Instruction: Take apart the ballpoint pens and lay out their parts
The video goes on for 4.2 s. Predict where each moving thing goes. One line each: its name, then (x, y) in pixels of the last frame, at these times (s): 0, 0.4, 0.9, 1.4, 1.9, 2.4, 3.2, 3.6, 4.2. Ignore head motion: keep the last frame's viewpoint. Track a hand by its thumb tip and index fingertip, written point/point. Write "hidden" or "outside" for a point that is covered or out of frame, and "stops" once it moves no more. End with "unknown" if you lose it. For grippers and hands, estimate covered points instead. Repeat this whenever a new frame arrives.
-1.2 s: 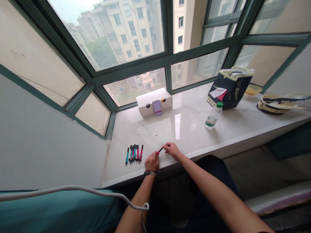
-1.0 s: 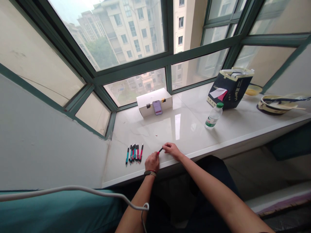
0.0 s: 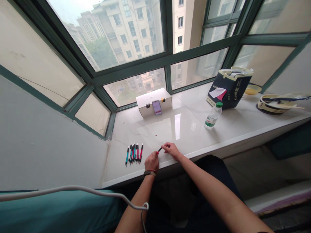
red ballpoint pen with black grip: (158, 151) (158, 152) (154, 152) (155, 151) (155, 151) (146, 152) (156, 154) stops
small dark pen push-button cap: (156, 136) (156, 136) (156, 136) (155, 136) (163, 144) (163, 147) (164, 153) (165, 153) hidden
left hand: (157, 154)/(158, 153) (158, 154)/(158, 155) (155, 154)/(156, 154) (155, 153)/(156, 154) (155, 153)/(156, 154) (148, 150)/(151, 149) (160, 151)/(158, 151) stops
right hand: (162, 146)/(163, 148) (163, 146)/(162, 147) (159, 145)/(160, 147) (156, 134)/(157, 135) (164, 143)/(163, 144) (167, 148)/(166, 148) (167, 152)/(167, 151) stops

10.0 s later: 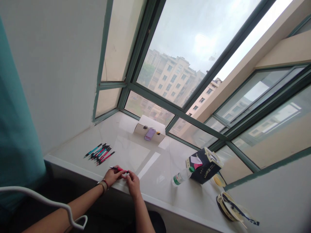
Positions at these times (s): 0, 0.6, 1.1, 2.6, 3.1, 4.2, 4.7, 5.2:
red ballpoint pen with black grip: (119, 170) (118, 170) (97, 155) (91, 150) hidden (92, 150) stops
red ballpoint pen with black grip: (106, 158) (106, 158) (106, 158) (106, 158) (106, 158) (121, 160) (129, 157) (131, 150)
left hand: (125, 171)/(122, 172) (126, 170)/(121, 171) (106, 156)/(103, 159) (95, 150)/(93, 149) (100, 147)/(97, 148) (124, 160)/(122, 161) (129, 157)/(130, 155) (132, 149)/(135, 146)
right hand: (128, 175)/(127, 171) (131, 174)/(130, 172) (144, 178)/(146, 173) (144, 178)/(146, 173) (144, 178)/(146, 173) (144, 178)/(146, 173) (134, 170)/(135, 165) (106, 182)/(103, 171)

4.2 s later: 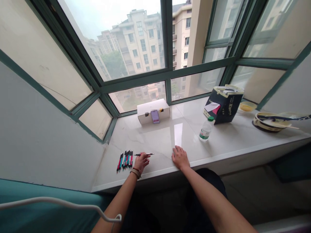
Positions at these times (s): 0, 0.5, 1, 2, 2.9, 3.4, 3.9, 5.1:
red ballpoint pen with black grip: (144, 155) (147, 150) (140, 145) (151, 162) (156, 160) stops
left hand: (146, 153)/(146, 155) (146, 150)/(147, 148) (139, 145)/(141, 140) (154, 161)/(155, 159) (151, 160)/(152, 164) (152, 160)/(151, 161) (150, 158)/(150, 162) (150, 160)/(151, 164)
right hand: (173, 153)/(173, 149) (159, 156)/(158, 151) (134, 186)/(129, 178) (158, 154)/(162, 163) (162, 151)/(164, 160) stops

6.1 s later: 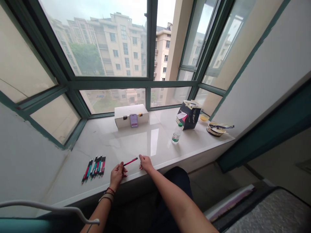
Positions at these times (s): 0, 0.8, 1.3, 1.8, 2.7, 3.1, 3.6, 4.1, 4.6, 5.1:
red ballpoint pen with black grip: (129, 162) (123, 163) (123, 162) (122, 161) (125, 162) (127, 162) stops
small dark pen push-button cap: (139, 156) (136, 162) (128, 148) (126, 146) stops
right hand: (139, 155)/(141, 162) (135, 160)/(137, 163) (128, 147)/(127, 147) (126, 146)/(124, 145) (131, 157)/(133, 162) (133, 154)/(135, 160) stops

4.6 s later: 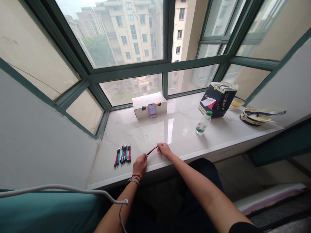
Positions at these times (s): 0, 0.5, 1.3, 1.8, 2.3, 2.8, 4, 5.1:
red ballpoint pen with black grip: (151, 151) (152, 152) (152, 151) (151, 151) (152, 151) (154, 145) (146, 154) (150, 153)
right hand: (157, 143)/(158, 149) (157, 144)/(158, 149) (157, 144)/(158, 149) (157, 144)/(158, 149) (157, 143)/(158, 149) (158, 144)/(159, 148) (148, 156)/(147, 157) (149, 135)/(149, 134)

